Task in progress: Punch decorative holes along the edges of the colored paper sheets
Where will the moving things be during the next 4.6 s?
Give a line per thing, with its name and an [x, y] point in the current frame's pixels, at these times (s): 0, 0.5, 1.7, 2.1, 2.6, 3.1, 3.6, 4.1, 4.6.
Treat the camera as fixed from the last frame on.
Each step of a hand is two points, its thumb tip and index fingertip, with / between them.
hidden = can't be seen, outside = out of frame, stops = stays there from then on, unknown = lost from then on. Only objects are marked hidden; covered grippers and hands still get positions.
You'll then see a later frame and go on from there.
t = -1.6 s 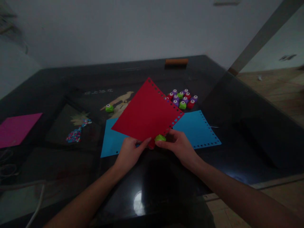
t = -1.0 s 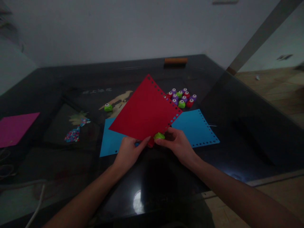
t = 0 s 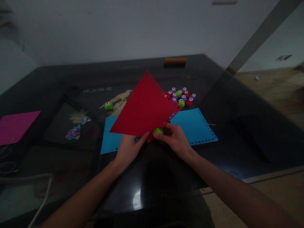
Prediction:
red paper sheet: [145, 107] [140, 104] [134, 101] [135, 101] [134, 101] [132, 101] [133, 103] [135, 104] [140, 107]
green craft punch: [158, 132] [155, 131] [160, 128] [158, 132] [159, 131] [162, 126] [163, 125] [164, 124] [179, 107]
left hand: [148, 132]/[150, 134] [146, 130]/[148, 127] [142, 128]/[145, 128] [142, 128]/[145, 130] [142, 128]/[145, 130] [140, 125]/[143, 132] [139, 124]/[140, 127] [139, 124]/[140, 127] [142, 126]/[142, 128]
right hand: [152, 135]/[153, 128] [151, 137]/[152, 128] [160, 123]/[155, 127] [157, 132]/[155, 132] [158, 132]/[155, 129] [159, 136]/[157, 121] [161, 131]/[159, 120] [163, 129]/[159, 121] [178, 113]/[178, 103]

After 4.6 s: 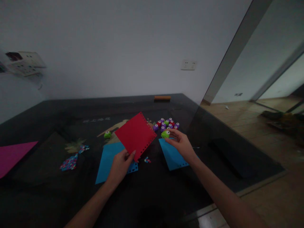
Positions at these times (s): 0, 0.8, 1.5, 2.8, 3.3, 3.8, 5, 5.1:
red paper sheet: [136, 135] [139, 137] [145, 139] [178, 137] [179, 148] stops
green craft punch: [166, 134] [182, 124] stops
left hand: [137, 151]/[137, 153] [138, 153]/[139, 153] [141, 155]/[143, 154] [157, 162]/[160, 163] [159, 164]/[164, 156] [166, 173]/[171, 161] [161, 164]/[166, 157] [152, 159]/[155, 156]
right hand: [165, 139]/[165, 131] [182, 126]/[181, 123] [172, 136]/[169, 137] [188, 138]/[187, 135] [188, 145]/[187, 138] [187, 146]/[187, 139] [190, 141]/[190, 139] [187, 140]/[187, 139]

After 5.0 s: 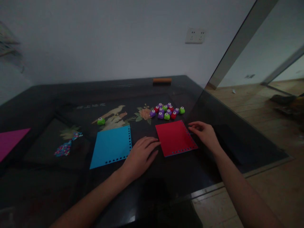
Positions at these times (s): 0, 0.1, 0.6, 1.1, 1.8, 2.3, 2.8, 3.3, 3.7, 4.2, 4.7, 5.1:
left hand: [156, 151]/[161, 144] [146, 146]/[149, 143] [134, 153]/[140, 148] [136, 153]/[141, 148] [136, 154]/[143, 148] [135, 153]/[141, 149] [135, 152]/[141, 148] [135, 153]/[141, 148] [135, 153]/[141, 149] [137, 154]/[144, 147] stops
right hand: [189, 127]/[189, 125] [186, 126]/[186, 124] [147, 146]/[143, 144] [146, 143]/[144, 144] [145, 143]/[144, 144] [145, 140]/[143, 142] [146, 142]/[143, 144] [146, 142]/[144, 143] [144, 140]/[143, 144] [147, 142]/[145, 142] stops

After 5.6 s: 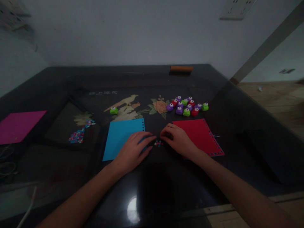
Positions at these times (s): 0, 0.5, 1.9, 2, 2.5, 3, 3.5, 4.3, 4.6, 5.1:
blue paper sheet: [125, 137] [125, 137] [127, 135] [127, 133] [158, 122] [162, 123] [164, 120] [173, 113] [174, 113] [176, 111]
green craft punch: [114, 111] [114, 111] [114, 111] [114, 111] [114, 111] [114, 111] [113, 110] [111, 108] [128, 116] [147, 131]
left hand: [150, 147]/[157, 138] [113, 122]/[115, 118] [116, 125]/[113, 120] [115, 123]/[111, 119] [142, 135]/[145, 140] [145, 138]/[144, 152] [113, 111]/[119, 113] [115, 111]/[111, 108] [134, 117]/[133, 114] [147, 131]/[148, 127]
right hand: [162, 137]/[161, 138] [162, 134]/[160, 136] [142, 121]/[144, 117] [142, 121]/[144, 120] [167, 130]/[165, 130] [164, 140]/[163, 138] [165, 136]/[165, 134] [168, 129]/[168, 131] [169, 129]/[167, 129] [171, 129]/[170, 125]

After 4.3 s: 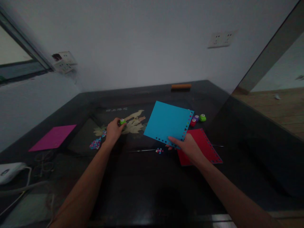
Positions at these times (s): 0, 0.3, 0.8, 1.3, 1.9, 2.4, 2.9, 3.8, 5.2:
blue paper sheet: [169, 123] [170, 122] [173, 121] [176, 118] [176, 118] [171, 122] [171, 125] stops
green craft punch: [123, 122] [135, 127] [150, 139] [153, 142] [152, 142] [151, 142] stops
left hand: [126, 123]/[122, 121] [140, 128]/[139, 125] [149, 138]/[151, 136] [154, 144]/[155, 139] [154, 144]/[154, 139] [152, 142]/[152, 140] [151, 141]/[151, 141] stops
right hand: [168, 137]/[168, 139] [168, 137]/[168, 138] [170, 137]/[171, 134] [170, 138]/[171, 134] [170, 138]/[171, 134] [167, 141]/[168, 137] [166, 142]/[167, 133] [165, 142]/[166, 134] [165, 143]/[166, 135]

